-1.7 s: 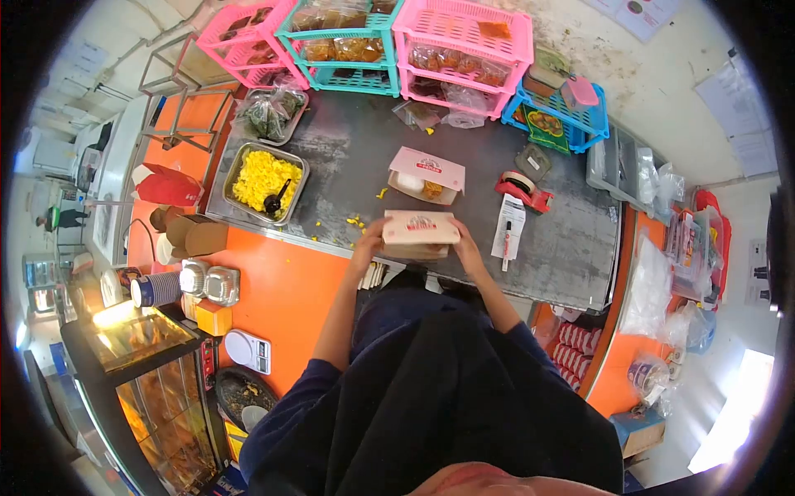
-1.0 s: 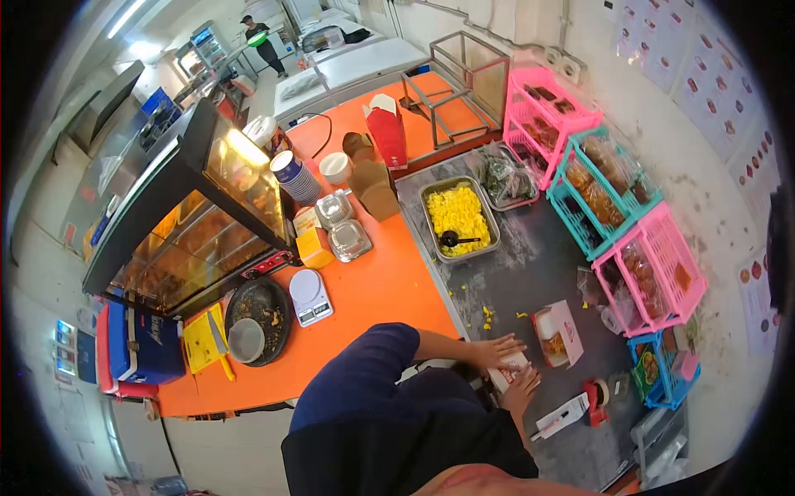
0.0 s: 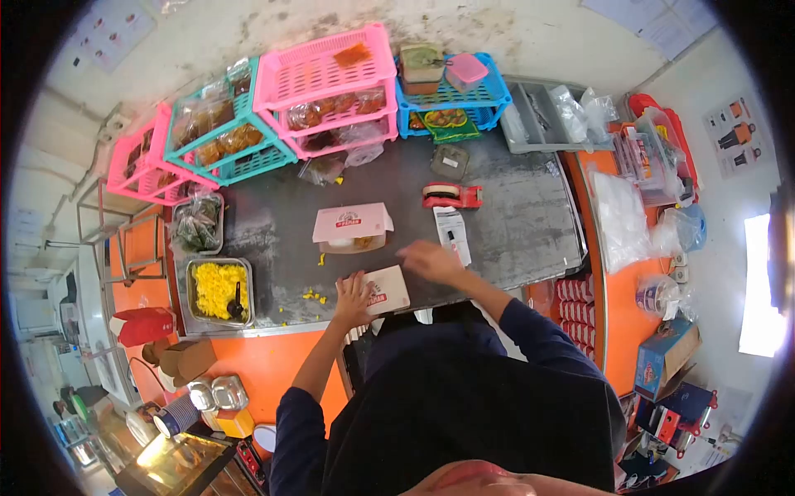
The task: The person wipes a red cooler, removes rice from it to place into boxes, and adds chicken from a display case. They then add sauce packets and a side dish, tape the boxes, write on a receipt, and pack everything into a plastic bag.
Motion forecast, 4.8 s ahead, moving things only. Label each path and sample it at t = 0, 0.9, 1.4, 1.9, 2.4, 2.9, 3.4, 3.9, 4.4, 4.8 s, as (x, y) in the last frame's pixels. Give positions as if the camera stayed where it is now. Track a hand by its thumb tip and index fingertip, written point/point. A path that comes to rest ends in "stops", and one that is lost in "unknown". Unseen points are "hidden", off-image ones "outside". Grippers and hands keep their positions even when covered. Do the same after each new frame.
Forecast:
cream takeaway box: (383, 291) (462, 279) (466, 254) (493, 243) (399, 295) (384, 293) stops
red tape dispenser: (452, 196) (520, 202) (522, 201) (522, 201) (514, 203) stops
left hand: (379, 313)/(373, 280) (484, 294)/(471, 271) (495, 267)/(477, 247) (525, 268)/(511, 231) (412, 315)/(410, 280) (319, 253)/(304, 245) (321, 222)/(320, 222) (339, 251)/(350, 217) (360, 239)/(353, 202) (368, 234)/(348, 196)
right hand: (416, 260)/(409, 242) (518, 213)/(514, 213) (516, 255)/(513, 262) (522, 259)/(513, 243) (522, 218)/(514, 219) (461, 229)/(450, 225) (380, 211)/(394, 193) (363, 250)/(346, 205) (364, 220)/(369, 206) (373, 233)/(377, 235)

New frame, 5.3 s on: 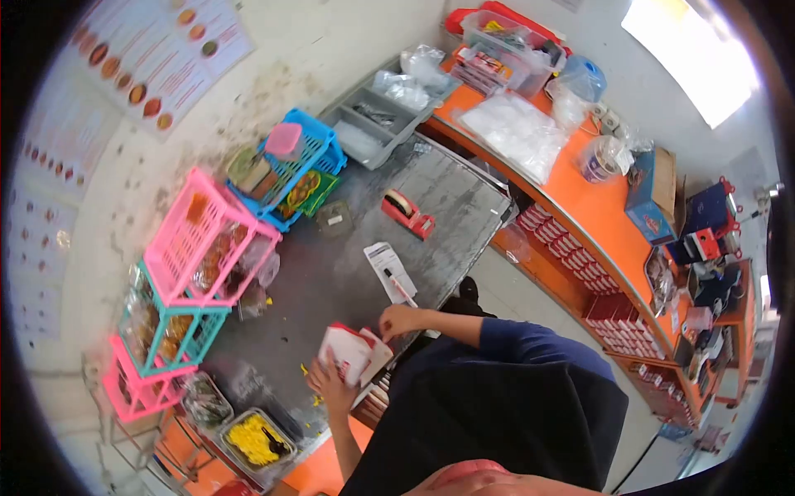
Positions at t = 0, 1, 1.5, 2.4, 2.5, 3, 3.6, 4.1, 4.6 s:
clear plastic bag: hidden (505, 133) (591, 115) (535, 153) (543, 155) (507, 169) (488, 160) (504, 158) (528, 182)
left hand: (357, 375)/(323, 348) (473, 285)/(452, 265) (541, 200)/(526, 180) (531, 171)/(523, 168) (528, 173)/(522, 172) (510, 169)/(503, 170) (480, 180)/(474, 172) (493, 173)/(492, 154) (516, 180)/(513, 152)
right hand: (386, 329)/(386, 321) (513, 122)/(509, 123) (593, 90)/(583, 82) (558, 115)/(546, 108) (551, 108)/(538, 102) (524, 157)/(516, 150) (527, 132)/(524, 110) (519, 140)/(511, 133) (524, 165)/(512, 151)

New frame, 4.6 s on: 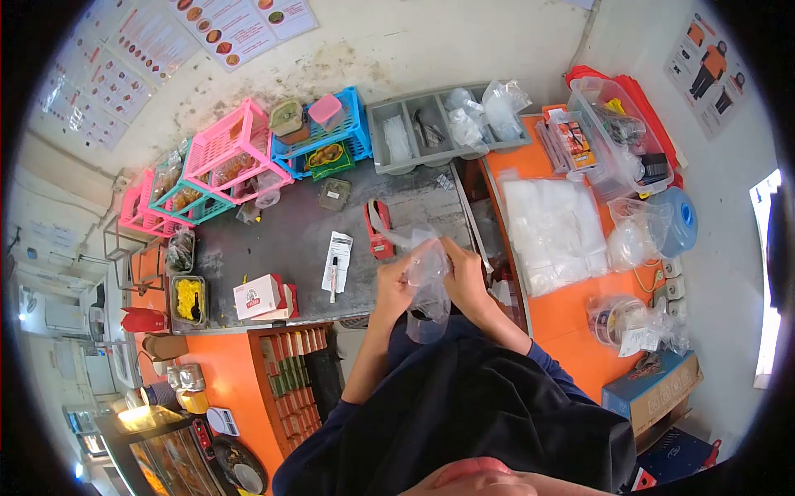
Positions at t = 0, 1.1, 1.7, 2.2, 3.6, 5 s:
clear plastic bag: (425, 279) (404, 264) (416, 266) (402, 264) (405, 252) (389, 278)
left hand: (416, 268)/(422, 240) (366, 263)/(362, 256) (399, 270)/(393, 260) (421, 271)/(424, 261) (356, 266)/(357, 256) (364, 300)/(367, 283)
right hand: (446, 261)/(438, 239) (455, 244)/(450, 226) (433, 269)/(434, 262) (428, 254)/(429, 246) (461, 234)/(450, 202) (256, 311)/(224, 286)

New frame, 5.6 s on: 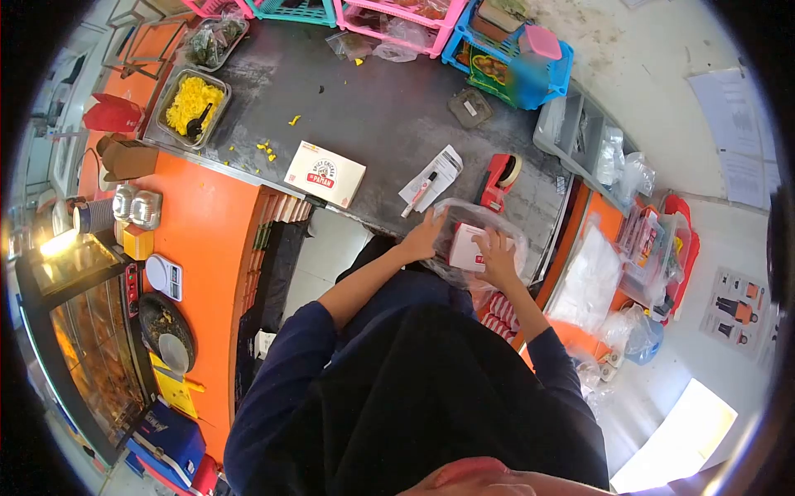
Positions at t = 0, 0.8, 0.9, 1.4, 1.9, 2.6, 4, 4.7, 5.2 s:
cream takeaway box: (325, 174) (331, 163) (349, 181) (479, 248) (505, 246) (536, 238) (536, 238) (559, 267) (522, 253)
pink takeaway box: (477, 249) (455, 257) (455, 257) hidden hidden hidden hidden hidden hidden
clear plastic bag: (481, 248) (458, 251) (463, 261) (483, 249) (543, 260) (613, 243) (553, 248) (580, 279) (534, 249)
left hand: (430, 247)/(445, 204) (431, 254)/(436, 230) (428, 254)/(436, 223) (448, 253)/(464, 211) (499, 257)/(537, 215) (600, 236)/(613, 210) (511, 267)/(519, 236) (582, 289)/(582, 229) (518, 254)/(526, 235)
right hand: (476, 273)/(473, 234) (317, 186)/(294, 136) (345, 208)/(320, 144) (475, 269)/(474, 228) (568, 272)/(572, 240) (619, 172)/(628, 169) (466, 243)/(460, 232) (600, 296)/(600, 290) (536, 260)/(553, 242)

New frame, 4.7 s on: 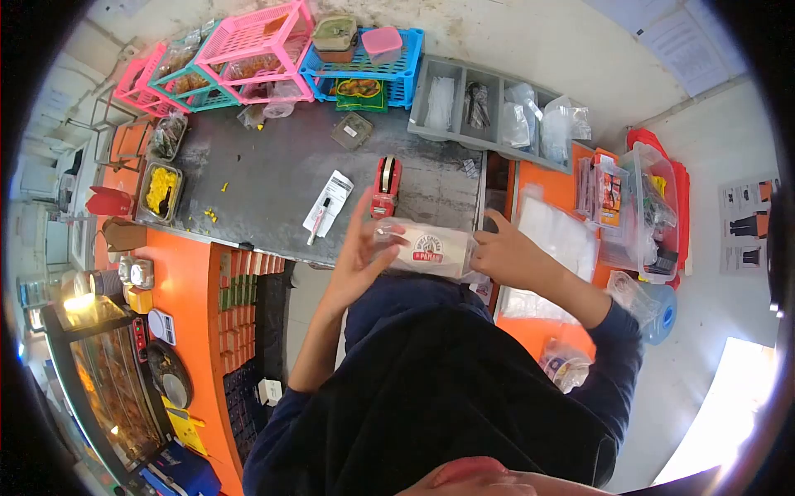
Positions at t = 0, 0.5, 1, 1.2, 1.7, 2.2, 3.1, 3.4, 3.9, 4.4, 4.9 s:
cream takeaway box: (426, 248) (427, 250) (427, 251) (427, 251) (459, 256) (449, 218) (447, 220) (445, 214) stops
clear plastic bag: (426, 250) (427, 241) (423, 250) (426, 251) (458, 253) (451, 219) (447, 223) (443, 214) (445, 213) (444, 208) (443, 207)
thin white zip tie: hidden hidden hidden hidden hidden hidden (453, 106) (459, 218) (455, 219) (452, 224) (454, 217)
left hand: (400, 257)/(369, 190) (413, 252)/(413, 229) (435, 265)/(436, 239) (436, 273)/(440, 254) (465, 247)/(470, 239) (456, 236)/(455, 230) (455, 225)/(453, 218) (446, 204)/(446, 205) (459, 212)/(451, 205) (449, 207)/(448, 207) (448, 206)/(444, 205)
right hand: (485, 267)/(483, 260) (426, 251)/(440, 226) (416, 241)/(422, 231) (384, 270)/(378, 243) (457, 193)/(450, 203) (429, 202)/(427, 206) (469, 101)/(464, 95) (466, 215)/(468, 209) (451, 216)/(464, 210) (452, 221)/(475, 208) (461, 210)/(486, 197)

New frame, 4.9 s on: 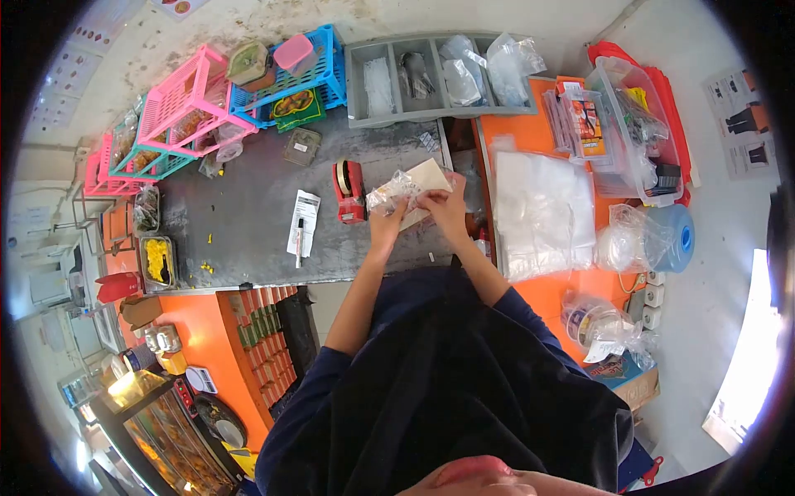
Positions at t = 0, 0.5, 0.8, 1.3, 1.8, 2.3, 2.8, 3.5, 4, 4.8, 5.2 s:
white paper receipt: (303, 223) (303, 223) (303, 223) (303, 223) (303, 223) (303, 223) (310, 220) (285, 241) (266, 259) (357, 195) (434, 189)
left hand: (405, 194)/(403, 193) (406, 197)/(404, 196) (405, 197)/(402, 197) (405, 197)/(402, 196) (414, 201)/(403, 194) (413, 204)/(400, 192) (308, 208)/(288, 197) (281, 226)/(284, 212) (263, 252)/(257, 219) (342, 194)/(332, 156) (421, 153)/(421, 146)
right hand: (421, 193)/(443, 171) (419, 200)/(441, 186) (418, 199)/(440, 185) (418, 198)/(438, 183) (420, 196)/(427, 168) (433, 188)/(428, 169) (335, 209)/(343, 200) (286, 208)/(290, 199) (335, 215)/(338, 217) (379, 244)/(378, 255) (445, 215)/(439, 226)

